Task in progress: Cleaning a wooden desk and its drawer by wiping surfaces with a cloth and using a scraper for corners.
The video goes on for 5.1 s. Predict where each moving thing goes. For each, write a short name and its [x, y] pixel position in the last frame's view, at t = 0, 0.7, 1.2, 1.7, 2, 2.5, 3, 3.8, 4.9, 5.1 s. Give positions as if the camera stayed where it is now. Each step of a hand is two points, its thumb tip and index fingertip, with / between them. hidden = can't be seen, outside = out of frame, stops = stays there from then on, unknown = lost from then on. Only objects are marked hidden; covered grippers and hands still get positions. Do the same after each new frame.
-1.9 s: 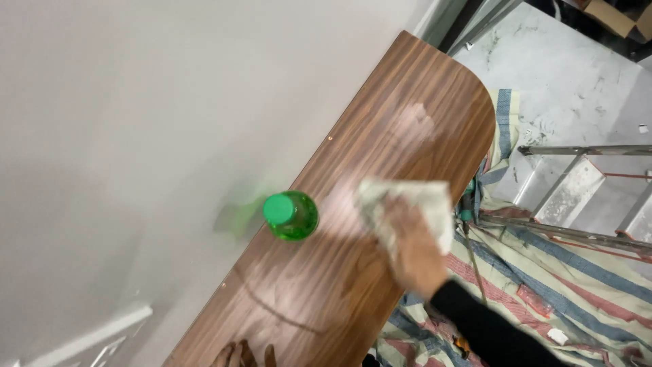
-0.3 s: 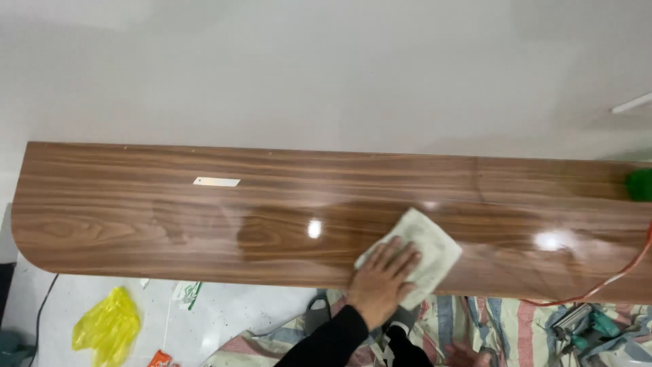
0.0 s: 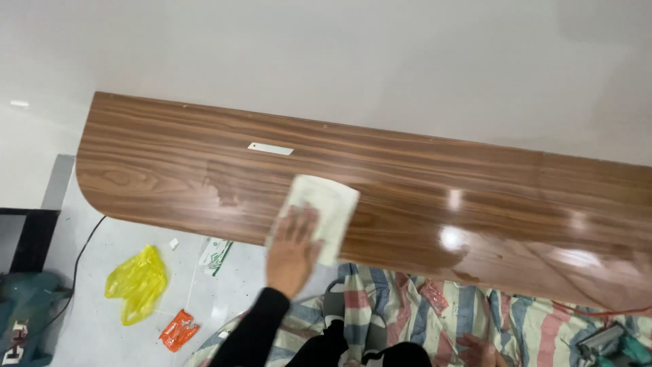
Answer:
off-white cleaning cloth: [319, 212] [260, 224] [93, 121] [115, 142] [114, 172] [114, 193] [216, 207] [205, 217] [222, 254] [171, 227]
left hand: [325, 244]/[318, 214] [249, 251]/[251, 228] [80, 144]/[98, 123] [101, 155]/[137, 138] [104, 183]/[132, 160] [110, 216]/[113, 174] [202, 216]/[213, 213] [203, 228]/[200, 220] [80, 201]/[112, 164] [99, 191]/[125, 163]
right hand: [494, 340]/[464, 334] [409, 240]/[398, 238] [187, 188]/[187, 157] [181, 191]/[181, 157] [157, 192]/[171, 160] [148, 198]/[158, 170] [122, 219]/[148, 181] [164, 263]/[168, 252] [208, 238]/[222, 244] [157, 222]/[165, 228]

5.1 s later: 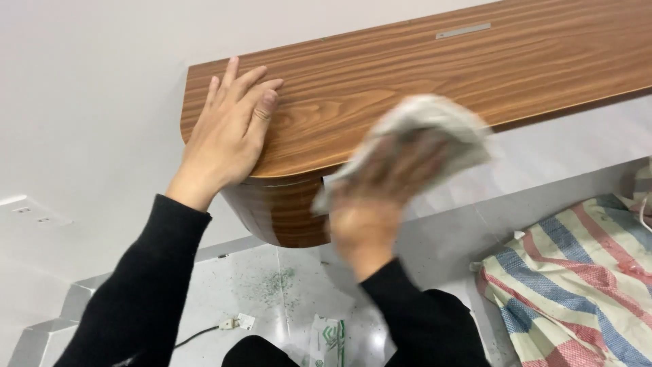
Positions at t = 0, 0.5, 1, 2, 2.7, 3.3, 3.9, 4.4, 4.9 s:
off-white cleaning cloth: [418, 138] [475, 113] [560, 102] [556, 140] [424, 203] [353, 208] [510, 171] [492, 180] [504, 171]
left hand: [270, 96]/[279, 83] [272, 103]/[283, 84] [263, 91]/[280, 75] [275, 90]/[269, 76] [268, 93]/[267, 77] [267, 102]/[262, 87] [396, 115]/[358, 93] [399, 102]/[361, 95] [398, 104]/[359, 112]
right hand: [357, 178]/[409, 142] [415, 156]/[460, 116] [513, 133]/[574, 103] [512, 153]/[564, 141] [375, 219]/[427, 186] [337, 242]/[346, 210] [474, 177]/[520, 167] [454, 194]/[498, 171] [468, 196]/[495, 171]

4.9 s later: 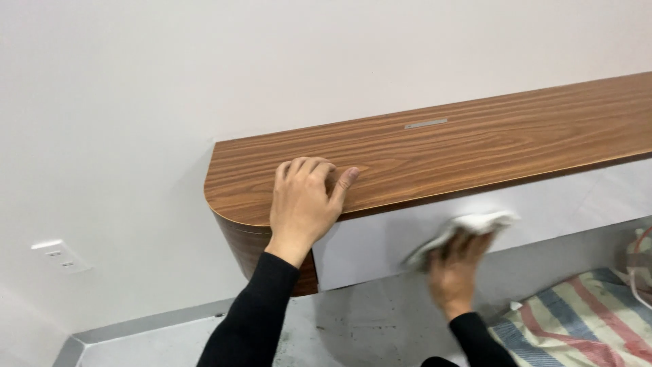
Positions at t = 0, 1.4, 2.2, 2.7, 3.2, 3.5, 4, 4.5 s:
off-white cleaning cloth: [464, 231] [412, 220] [359, 264] [321, 304] [320, 301] [335, 304] [312, 305] [337, 300]
left hand: [357, 172]/[335, 177] [347, 169]/[337, 159] [339, 172]/[332, 162] [347, 177]/[334, 161] [350, 177]/[337, 170] [350, 176]/[332, 171] stops
right hand: [436, 252]/[457, 232] [377, 244]/[399, 227] [338, 288]/[336, 278] [338, 295]/[332, 289] [326, 295]/[313, 288] [348, 287]/[340, 297] [323, 290]/[319, 308] [350, 285]/[343, 305]

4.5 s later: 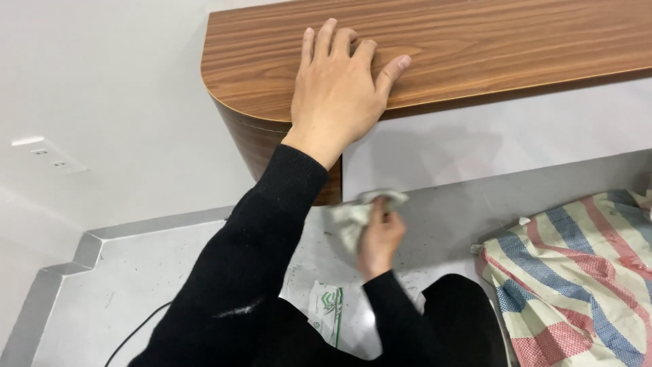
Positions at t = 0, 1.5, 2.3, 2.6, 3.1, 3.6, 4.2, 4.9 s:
off-white cleaning cloth: [362, 214] [356, 225] [519, 191] [606, 180] [566, 188] outside outside outside
left hand: [403, 61]/[371, 53] [409, 64]/[387, 49] [456, 48]/[437, 25] outside outside outside/[637, 1] outside/[607, 12] outside/[610, 8]
right hand: [376, 199]/[367, 220] [383, 202]/[379, 228] [559, 173]/[537, 183] [639, 162]/[609, 171] [594, 167]/[582, 190] outside outside [593, 125]/outside

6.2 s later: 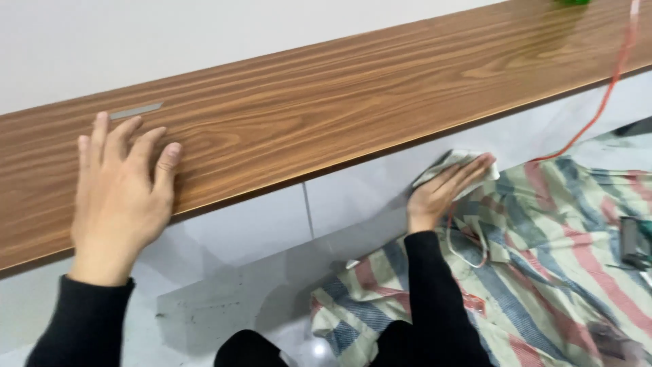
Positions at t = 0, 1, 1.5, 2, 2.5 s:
off-white cleaning cloth: [458, 171] [371, 128] [536, 115] [561, 109] [606, 89]
left hand: [176, 146]/[164, 129] [294, 123]/[285, 94] [312, 128]/[300, 94] [280, 110]/[270, 84] [502, 80]/[483, 42]
right hand: [452, 170]/[482, 160] [336, 146]/[334, 115] [529, 116]/[571, 103] [535, 116]/[577, 98] [616, 114]/[618, 87]

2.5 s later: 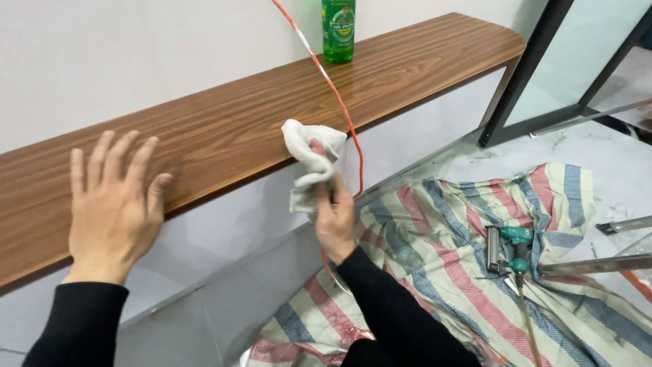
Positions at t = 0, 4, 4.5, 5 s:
off-white cleaning cloth: [312, 159] hidden [91, 266] outside
left hand: [173, 177]/[158, 140] outside outside outside

